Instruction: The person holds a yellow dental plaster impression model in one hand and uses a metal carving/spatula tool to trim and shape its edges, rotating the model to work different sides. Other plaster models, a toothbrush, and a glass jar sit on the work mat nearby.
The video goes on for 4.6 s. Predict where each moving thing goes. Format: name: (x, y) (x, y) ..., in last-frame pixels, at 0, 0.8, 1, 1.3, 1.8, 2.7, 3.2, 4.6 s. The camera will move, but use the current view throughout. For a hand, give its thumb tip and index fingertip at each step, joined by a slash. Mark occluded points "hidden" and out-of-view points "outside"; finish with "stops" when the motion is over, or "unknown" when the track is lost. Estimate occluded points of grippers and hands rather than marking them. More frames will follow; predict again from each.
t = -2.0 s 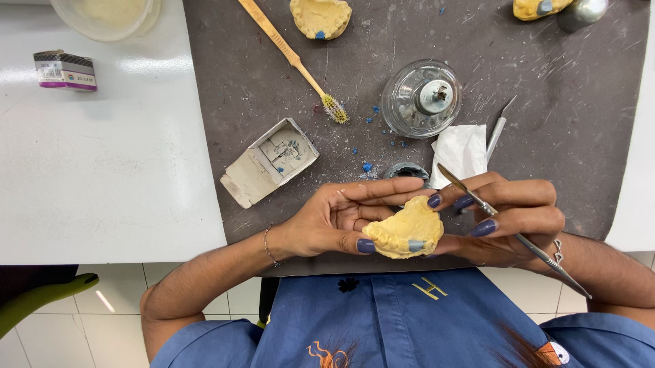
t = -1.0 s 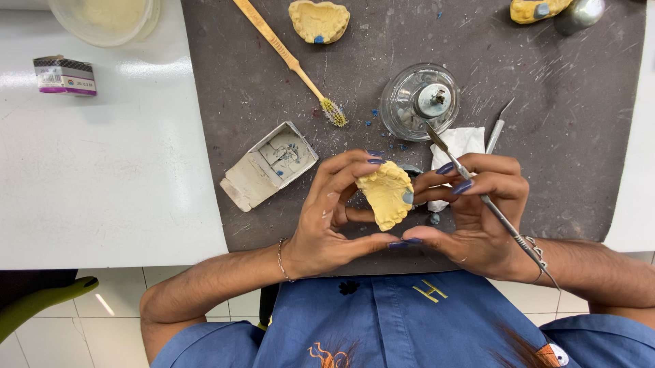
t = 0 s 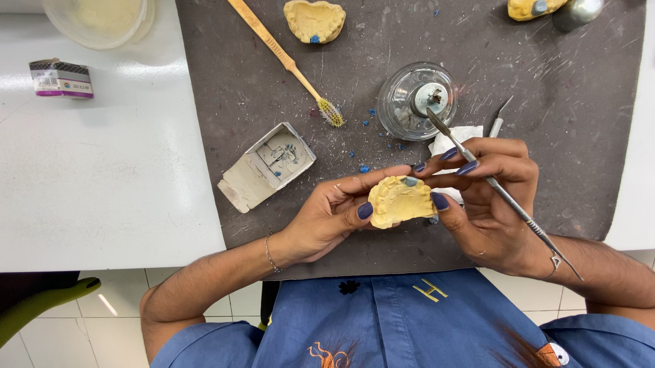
yellow dental plaster model with grey-blue wax tooth: (400, 201) (386, 211) (381, 202) (377, 213) (380, 217) (397, 223) (402, 232) (383, 218)
double-ended metal wax spatula: (505, 194) (538, 200) (536, 203) (535, 203) (533, 202) (552, 142) (549, 140) (545, 137)
left hand: (368, 210)/(400, 170) (370, 235)/(396, 181) (382, 244)/(383, 168) (388, 232)/(372, 194) (390, 228)/(374, 203) (393, 253)/(384, 230) (396, 269)/(395, 227) (351, 233)/(390, 185)
right hand: (438, 198)/(469, 166) (519, 199)/(512, 175) (514, 202)/(503, 179) (511, 200)/(499, 178) (500, 187)/(503, 175) (528, 141)/(534, 122) (524, 137)/(527, 119) (522, 134)/(522, 128)

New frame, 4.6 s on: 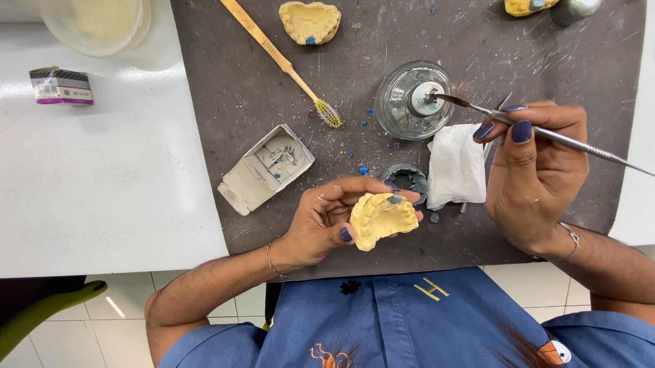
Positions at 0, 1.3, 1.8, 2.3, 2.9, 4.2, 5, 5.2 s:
yellow dental plaster model with grey-blue wax tooth: (383, 218) (373, 185) (379, 188) (380, 193) (425, 217) (419, 224) stops
double-ended metal wax spatula: (545, 133) (492, 119) (482, 108) (485, 112) (550, 86) (542, 242) (542, 262) (543, 261)
left hand: (351, 234)/(390, 185) (337, 190)/(372, 150) (347, 199)/(371, 157) (347, 205)/(371, 164) (386, 226)/(431, 190) (390, 240)/(425, 194) (394, 243)/(428, 195) (395, 244)/(428, 196)
right hand: (522, 131)/(521, 125) (459, 133)/(463, 150) (453, 129)/(452, 139) (464, 132)/(457, 141) (537, 97)/(518, 89) (498, 233)/(513, 223) (497, 254)/(505, 237) (498, 254)/(504, 238)

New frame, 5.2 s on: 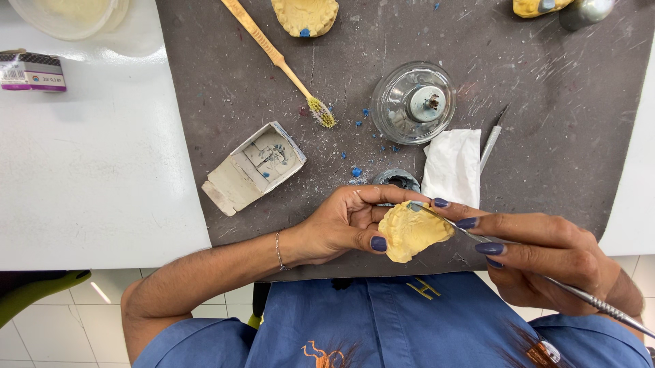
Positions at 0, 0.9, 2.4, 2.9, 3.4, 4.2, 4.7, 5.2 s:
double-ended metal wax spatula: (532, 269) (534, 274) (537, 275) (540, 268) (545, 247) (543, 247) (546, 238) (544, 238)
right hand: (488, 259)/(495, 244) (490, 266)/(496, 254) (494, 279)/(510, 261) (496, 257)/(508, 250) (504, 249)/(525, 234) (505, 248)/(524, 231) (510, 236)/(533, 224) (508, 238)/(526, 226)

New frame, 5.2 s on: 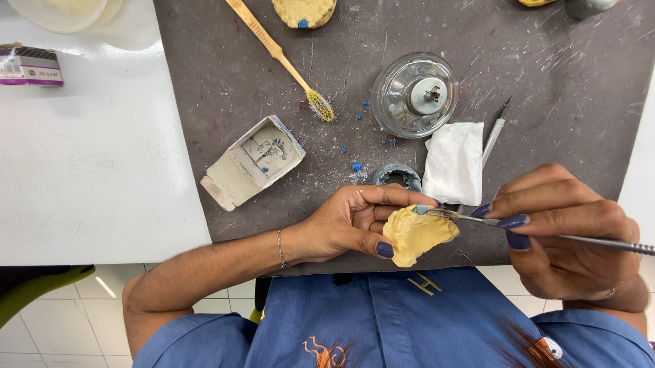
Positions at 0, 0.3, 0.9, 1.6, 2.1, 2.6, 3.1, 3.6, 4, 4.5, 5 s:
double-ended metal wax spatula: (548, 233) (558, 228) (564, 163) (546, 184) (543, 187) (551, 211) (551, 209) (549, 202) (549, 204) (549, 202) (552, 222)
left hand: (392, 253)/(428, 199) (393, 254)/(430, 200) (386, 248)/(423, 201) (383, 251)/(425, 197) (385, 253)/(429, 199) (382, 254)/(423, 207) (382, 255)/(425, 207) (384, 258)/(425, 211) (385, 259)/(429, 207) (383, 258)/(428, 209) (372, 239)/(419, 214)
right hand: (510, 233)/(529, 221) (520, 223)/(551, 209) (547, 159)/(555, 147) (561, 190)/(546, 176) (547, 195)/(537, 178) (549, 216)/(552, 202) (549, 211)/(550, 197) (555, 202)/(551, 192) (554, 200)/(552, 187) (554, 201)/(551, 190) (564, 226)/(553, 216)

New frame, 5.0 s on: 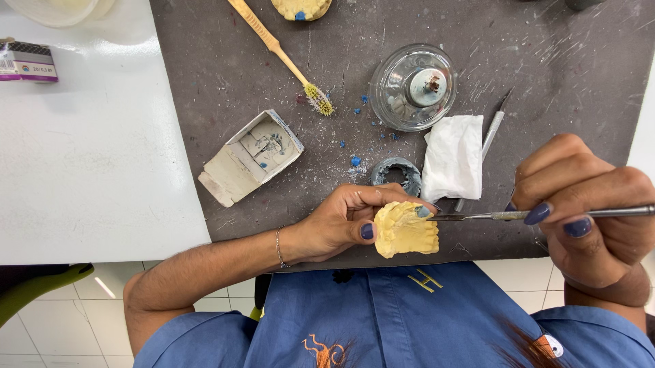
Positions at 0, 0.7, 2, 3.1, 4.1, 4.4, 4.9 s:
yellow dental plaster model with grey-blue wax tooth: (406, 229) (407, 233) (408, 233) (396, 231) (398, 213) (414, 212) (401, 222)
double-ended metal wax spatula: (553, 214) (550, 229) (551, 233) (563, 211) (488, 125) (476, 131) (549, 183)
left hand: (372, 234)/(419, 209) (380, 248)/(421, 209) (380, 248)/(423, 204) (369, 201)/(401, 227) (364, 194)/(423, 196) (379, 218)/(426, 181) (362, 210)/(401, 207)
right hand: (565, 217)/(554, 208) (556, 233)/(549, 228) (556, 237)/(552, 230) (535, 219)/(522, 211) (479, 138)/(506, 155) (472, 136)/(491, 153) (538, 192)/(534, 174)

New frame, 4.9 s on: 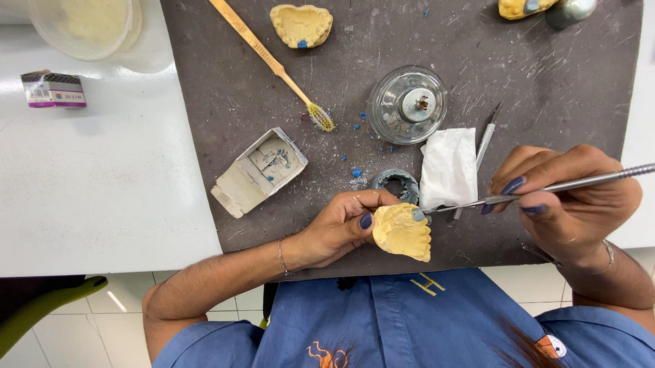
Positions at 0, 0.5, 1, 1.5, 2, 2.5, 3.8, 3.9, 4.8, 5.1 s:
yellow dental plaster model with grey-blue wax tooth: (402, 231) (398, 231) (401, 231) (401, 233) (402, 234) (410, 252) (408, 230) (406, 230) (398, 221) (397, 220)
double-ended metal wax spatula: (542, 190) (544, 178) (539, 183) (538, 177) (540, 177) (462, 124) (446, 127) stops
metal craft knife with pointed blade: (481, 152) (481, 152) (481, 152) (481, 152) (481, 152) (481, 152) (580, 256) (544, 276) (479, 293) (478, 290)
left hand: (364, 220)/(403, 217) (367, 221)/(399, 218) (371, 223)/(400, 218) (373, 223)/(400, 221) (373, 225)/(401, 221) (378, 262)/(420, 225) (378, 255)/(421, 196) (379, 255)/(422, 194) (384, 245)/(411, 186) (384, 244)/(411, 186)
right hand: (531, 199)/(527, 182) (514, 195)/(507, 183) (487, 199)/(486, 186) (478, 198)/(477, 186) (488, 199)/(486, 189) (471, 129)/(491, 138) (523, 243)/(521, 220) (472, 244)/(482, 225) (418, 255)/(424, 240) (418, 248)/(425, 236)

